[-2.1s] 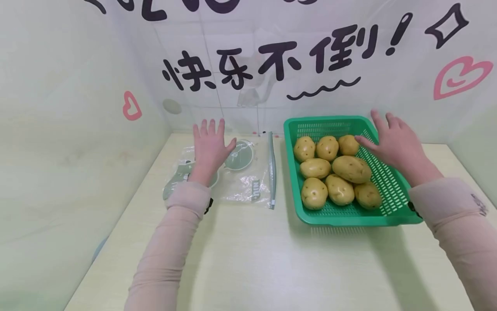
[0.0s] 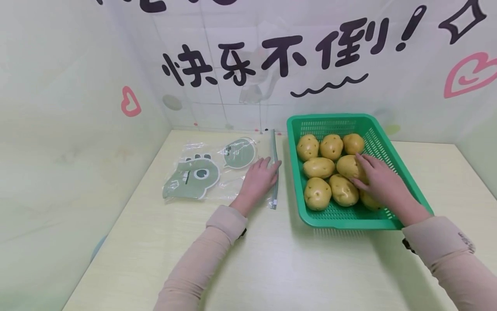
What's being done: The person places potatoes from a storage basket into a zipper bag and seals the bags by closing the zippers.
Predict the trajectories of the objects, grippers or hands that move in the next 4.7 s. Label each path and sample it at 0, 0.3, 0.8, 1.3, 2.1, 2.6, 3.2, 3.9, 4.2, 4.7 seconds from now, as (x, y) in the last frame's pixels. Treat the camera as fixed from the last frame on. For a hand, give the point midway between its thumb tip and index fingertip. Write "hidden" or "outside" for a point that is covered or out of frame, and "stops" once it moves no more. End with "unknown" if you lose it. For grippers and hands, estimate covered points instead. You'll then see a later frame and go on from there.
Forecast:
clear zipper bag with green dinosaur print: (223, 171) (223, 171) (223, 169) (220, 167) (216, 161) (217, 160) (220, 155) (221, 153) (222, 153) (226, 152)
large oval yellow potato: (354, 168) (354, 169) (353, 169) (352, 170) (348, 164) (338, 156) (333, 153) (311, 141) (300, 139) (290, 136)
left hand: (272, 167) (274, 169) (273, 176) (263, 172) (254, 164) (251, 164) (248, 161) (244, 157) (245, 157) (249, 152)
right hand: (347, 168) (345, 168) (347, 168) (345, 169) (343, 165) (337, 159) (329, 155) (307, 143) (296, 140) (286, 136)

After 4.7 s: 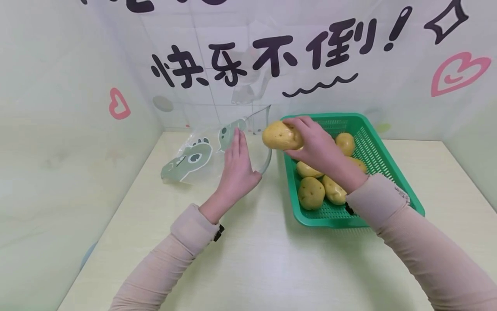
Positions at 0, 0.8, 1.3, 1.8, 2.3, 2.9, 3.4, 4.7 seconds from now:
clear zipper bag with green dinosaur print: (218, 154) (225, 150) (229, 152) stops
large oval yellow potato: (283, 136) (271, 138) (269, 141) (263, 146) (213, 170) stops
left hand: (242, 153) (247, 147) (246, 142) (242, 138) (237, 133) (236, 134) stops
right hand: (278, 137) (266, 140) (263, 141) (258, 138) (280, 138) (317, 155) (335, 169) (347, 191)

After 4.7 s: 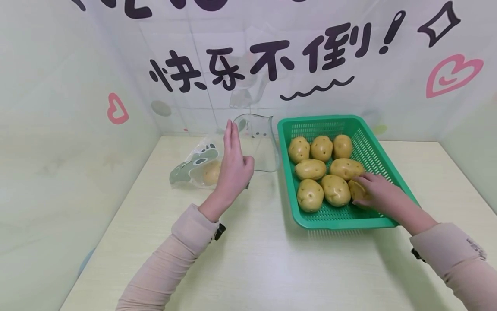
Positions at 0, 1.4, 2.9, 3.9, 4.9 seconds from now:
oblong yellow potato: (360, 190) (361, 186) (328, 143) (290, 140) (267, 148)
right hand: (346, 192) (350, 190) (320, 153) (283, 147) (262, 152)

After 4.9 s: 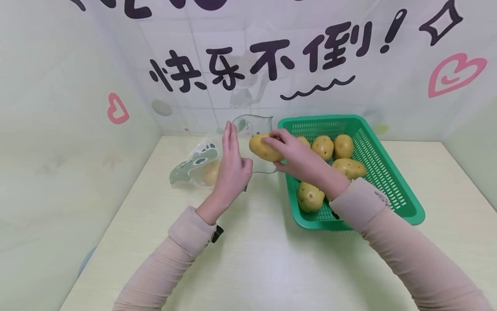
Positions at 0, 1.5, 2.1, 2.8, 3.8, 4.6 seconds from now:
oblong yellow potato: (266, 148) (242, 176) (242, 176) (242, 176) (242, 176) hidden
left hand: (232, 141) (230, 135) (228, 131) (227, 131) (231, 137) (236, 141)
right hand: (262, 151) (278, 143) (317, 155) (334, 167) (328, 181) (323, 186)

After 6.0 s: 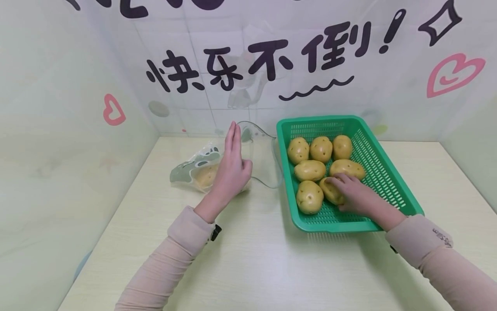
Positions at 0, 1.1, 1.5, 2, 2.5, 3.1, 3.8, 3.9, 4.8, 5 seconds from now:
plump yellow potato: (335, 190) (333, 167) (325, 154) (303, 151) (289, 151) (272, 157) (262, 162) (249, 170) stops
left hand: (234, 143) (234, 143) (233, 143) (234, 142) (233, 142) (232, 142) (231, 141) (231, 143) (234, 136) (237, 130)
right hand: (325, 195) (328, 172) (319, 160) (298, 157) (282, 158) (268, 163) (257, 164) (257, 162) (316, 157) (325, 160)

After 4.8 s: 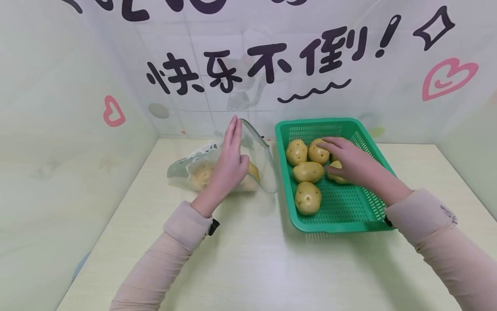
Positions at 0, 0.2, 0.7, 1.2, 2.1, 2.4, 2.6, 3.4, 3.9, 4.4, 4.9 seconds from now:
clear zipper bag with green dinosaur print: (226, 165) (228, 161) (235, 157) (234, 159) (234, 161) stops
long yellow potato with dark spots: (344, 172) (344, 172) (344, 172) (344, 172) (342, 172) (341, 171) (342, 171) (341, 162) (338, 147) (327, 134) (311, 131)
left hand: (233, 137) (236, 132) (238, 124) (233, 127) (229, 133) stops
right hand: (314, 158) (323, 161) (332, 159) (326, 158) (325, 168) (325, 169) (325, 169) (327, 165) (325, 148) (316, 137) (302, 133)

